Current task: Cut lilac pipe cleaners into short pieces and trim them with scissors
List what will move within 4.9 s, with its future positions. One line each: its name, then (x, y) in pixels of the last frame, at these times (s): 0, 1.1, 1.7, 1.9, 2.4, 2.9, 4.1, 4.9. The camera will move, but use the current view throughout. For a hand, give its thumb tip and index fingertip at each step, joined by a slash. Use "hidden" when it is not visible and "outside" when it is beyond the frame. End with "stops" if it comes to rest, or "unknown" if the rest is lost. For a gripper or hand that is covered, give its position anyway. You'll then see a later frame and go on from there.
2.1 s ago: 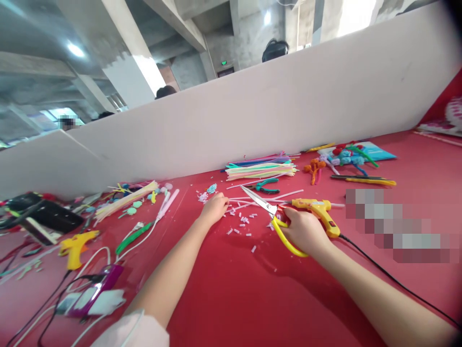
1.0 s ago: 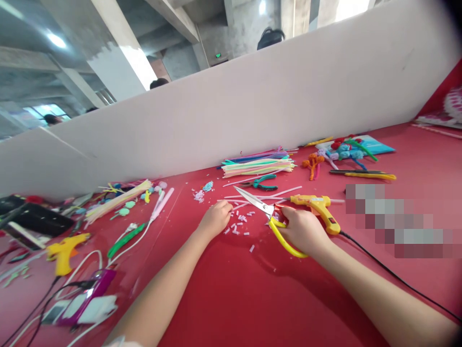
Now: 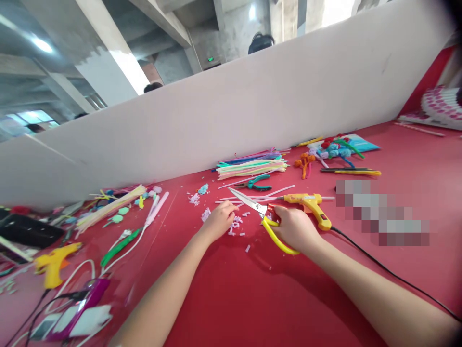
yellow-handled scissors: (265, 212) (278, 201) (284, 198) (284, 198) (271, 205) (277, 207) (276, 208) (272, 211)
pile of short lilac pipe cleaner pieces: (235, 224) (246, 244) (247, 248) (255, 253) (248, 262) (247, 260) (247, 260) (262, 272)
left hand: (234, 213)/(242, 212) (249, 245)/(249, 223) (240, 231)/(248, 221) (261, 247)/(272, 238) (253, 244)/(264, 248) (204, 218)/(236, 208) (222, 234)/(212, 241) (268, 260)/(278, 255)
right hand: (270, 222)/(277, 222) (274, 208)/(283, 217) (276, 205)/(289, 214) (276, 204)/(289, 214) (270, 210)/(281, 216) (272, 214)/(283, 223) (269, 217)/(281, 227) (270, 218)/(280, 225)

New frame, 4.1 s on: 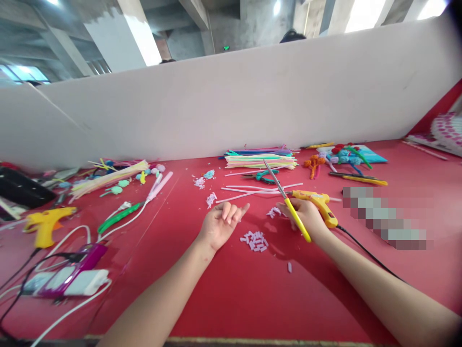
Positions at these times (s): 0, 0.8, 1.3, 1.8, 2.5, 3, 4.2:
yellow-handled scissors: (287, 199) (281, 201) (280, 201) (281, 202) (271, 209) (270, 217) (282, 206)
pile of short lilac pipe cleaner pieces: (255, 241) (268, 256) (266, 256) stops
short lilac pipe cleaner piece: hidden hidden hidden (257, 213) (251, 226) (237, 202) (256, 209)
left hand: (233, 214)/(223, 219) (276, 244)/(286, 241) (295, 267)/(297, 268) (256, 218)/(259, 218) (254, 227)/(252, 230) (238, 206)/(238, 206) (258, 213)/(257, 214)
right hand: (279, 206)/(289, 217) (280, 207)/(288, 216) (280, 207)/(289, 215) (278, 210)/(289, 218) (262, 237)/(264, 227) (271, 228)/(280, 228) (287, 214)/(296, 213)

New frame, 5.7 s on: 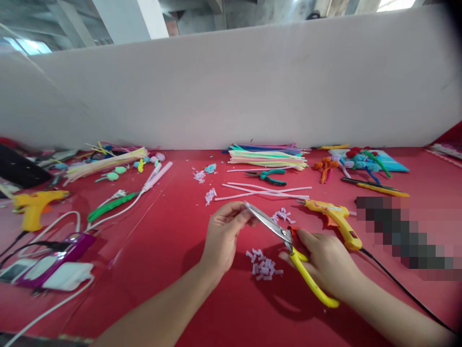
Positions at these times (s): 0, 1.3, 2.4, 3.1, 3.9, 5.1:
yellow-handled scissors: (290, 243) (303, 227) (284, 239) (285, 240) (303, 225) (285, 237)
short lilac pipe cleaner piece: (248, 206) (286, 244) (246, 206) (245, 204) (287, 242) (244, 204)
left hand: (250, 213)/(249, 209) (288, 246)/(286, 248) (248, 212)/(249, 212) (248, 212)/(249, 211) (288, 247)/(286, 248) (246, 210)/(250, 209)
right hand: (286, 255)/(304, 254) (290, 243)/(291, 246) (283, 248)/(298, 248) (283, 248)/(299, 250) (290, 241)/(293, 245) (285, 247)/(299, 247)

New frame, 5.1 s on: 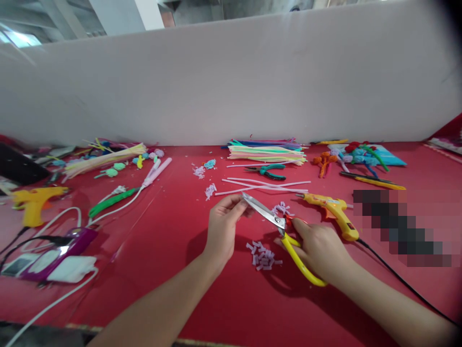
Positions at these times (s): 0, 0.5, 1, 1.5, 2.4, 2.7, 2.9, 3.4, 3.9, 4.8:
yellow-handled scissors: (284, 229) (284, 230) (290, 229) (286, 229) (286, 229) (292, 221) (297, 213) (295, 212) (293, 213) (295, 223)
short lilac pipe cleaner piece: (244, 197) (244, 196) (246, 197) (244, 195) (244, 195) (252, 202) (261, 212) hidden hidden hidden
left hand: (246, 203)/(250, 202) (246, 202)/(249, 201) (247, 202)/(248, 199) (246, 201)/(250, 199) (246, 202)/(248, 199) (253, 207)/(254, 207) (261, 216)/(263, 218) (262, 218)/(258, 215) (259, 235)/(264, 239) (281, 239)/(279, 240)
right hand: (284, 239)/(298, 239) (284, 239)/(299, 239) (284, 238)/(298, 238) (284, 238)/(299, 237) (285, 237)/(300, 239) (287, 230)/(302, 232) (294, 221)/(308, 225) (295, 220)/(309, 223) (291, 222)/(306, 226) (288, 237)/(291, 241)

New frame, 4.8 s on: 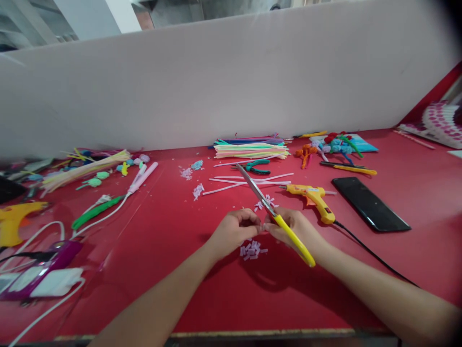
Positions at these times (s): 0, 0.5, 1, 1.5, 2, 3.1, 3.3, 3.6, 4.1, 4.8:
yellow-handled scissors: (276, 214) (274, 219) (268, 221) (266, 223) (266, 223) (275, 221) (281, 216) (279, 221) (269, 219) (267, 221)
short lilac pipe cleaner piece: (262, 227) (257, 215) (226, 193) (225, 195) (225, 195) (248, 205) (263, 222) (266, 227) (229, 195) (226, 194)
left hand: (263, 229)/(261, 231) (258, 219)/(255, 219) (228, 199)/(227, 197) (226, 200)/(227, 198) (226, 199)/(226, 198) (247, 208)/(249, 213) (263, 224)/(263, 230) (264, 232)/(265, 233) (231, 201)/(230, 199) (228, 201)/(228, 200)

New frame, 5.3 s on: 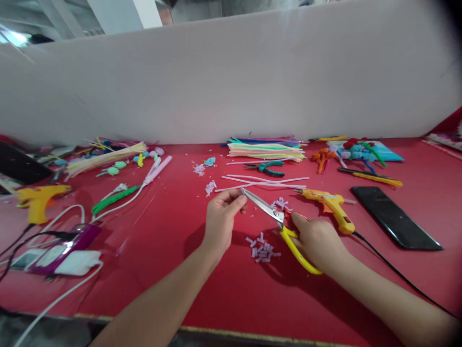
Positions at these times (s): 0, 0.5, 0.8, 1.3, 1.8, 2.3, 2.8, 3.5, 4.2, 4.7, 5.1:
yellow-handled scissors: (282, 224) (288, 220) (301, 218) (288, 220) (281, 223) (282, 223) (282, 223) (284, 222) (282, 224) stops
short lilac pipe cleaner piece: (244, 192) (261, 204) (280, 225) (264, 207) (243, 193) (243, 193) (243, 192) (246, 193) (243, 190) stops
left hand: (245, 198)/(246, 198) (262, 208)/(263, 211) (281, 228)/(281, 234) (266, 213)/(266, 214) (246, 200)/(246, 199) (245, 198)/(246, 197) (245, 197)/(246, 197) (248, 198)/(250, 201) (246, 195)/(249, 197) stops
right hand: (282, 230)/(296, 231) (282, 225)/(290, 229) (287, 227)/(286, 227) (282, 231)/(291, 230) (281, 230)/(294, 229) (282, 230)/(295, 230) (284, 229)/(295, 229) (281, 229)/(294, 229) (280, 231)/(293, 232) stops

